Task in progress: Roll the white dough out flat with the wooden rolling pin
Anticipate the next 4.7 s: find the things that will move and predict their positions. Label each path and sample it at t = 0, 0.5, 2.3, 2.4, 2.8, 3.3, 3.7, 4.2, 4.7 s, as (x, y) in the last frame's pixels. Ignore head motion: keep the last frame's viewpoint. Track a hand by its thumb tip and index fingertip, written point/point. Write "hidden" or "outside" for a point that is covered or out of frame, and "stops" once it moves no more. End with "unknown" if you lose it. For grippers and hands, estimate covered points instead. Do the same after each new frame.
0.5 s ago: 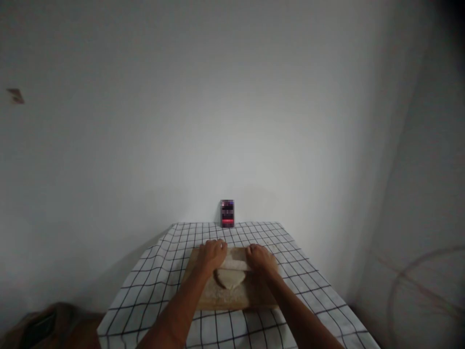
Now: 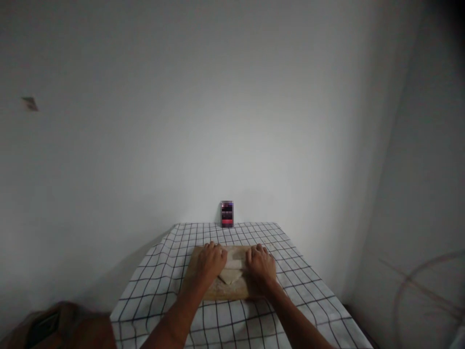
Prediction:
wooden rolling pin: (236, 264) (230, 266) (230, 264) (229, 264) (231, 259) (231, 255) (231, 257) (230, 263) (230, 264)
left hand: (222, 253)/(225, 254) (216, 258)/(217, 256) (217, 256)/(216, 248) (217, 258)/(215, 249) (218, 250)/(216, 243) (220, 240)/(216, 239) (219, 244)/(217, 243) (217, 259)/(220, 260) (217, 259)/(219, 259)
right hand: (250, 251)/(249, 256) (242, 251)/(244, 254) (243, 253)/(243, 258) (242, 254)/(244, 261) (243, 248)/(244, 253) (241, 242)/(243, 247) (242, 244)/(243, 249) (244, 253)/(243, 259) (244, 254)/(245, 260)

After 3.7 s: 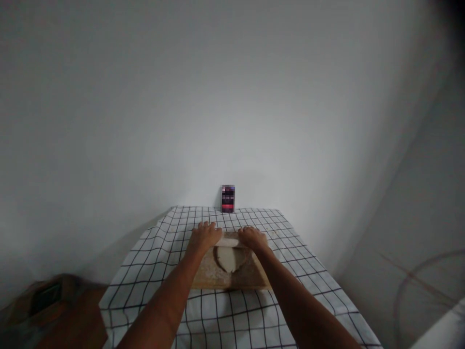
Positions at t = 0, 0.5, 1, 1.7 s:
left hand: (218, 230)/(215, 228) (215, 245)/(219, 246) (216, 246)/(218, 245) unknown
right hand: (242, 230)/(243, 234) (244, 240)/(243, 246) (245, 241)/(245, 247) (241, 227)/(242, 233)

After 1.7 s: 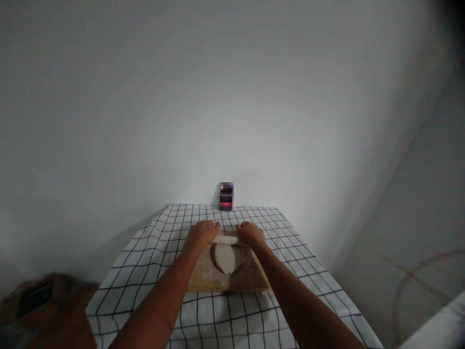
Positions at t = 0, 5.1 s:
wooden rolling pin: (227, 239) (223, 268)
right hand: (239, 226)/(240, 231) (237, 269)/(231, 255)

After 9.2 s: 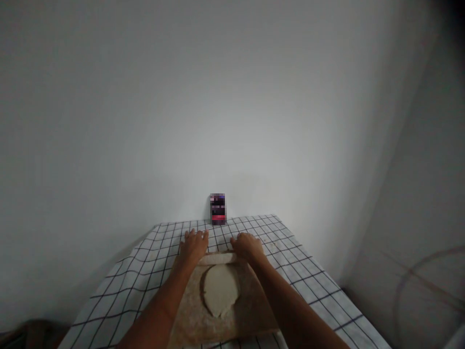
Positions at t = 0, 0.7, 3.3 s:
wooden rolling pin: (219, 259) (223, 262) (231, 280)
left hand: (206, 234)/(205, 235) (210, 246)/(205, 243) (212, 265)/(213, 263)

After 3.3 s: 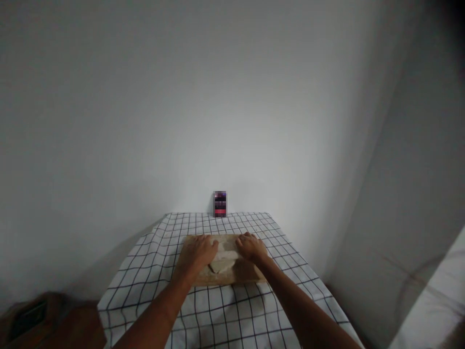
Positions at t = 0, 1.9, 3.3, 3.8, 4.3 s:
left hand: (215, 242)/(215, 241) (218, 229)/(214, 235) (216, 233)/(214, 236) (210, 252)/(214, 249) (215, 228)/(212, 234)

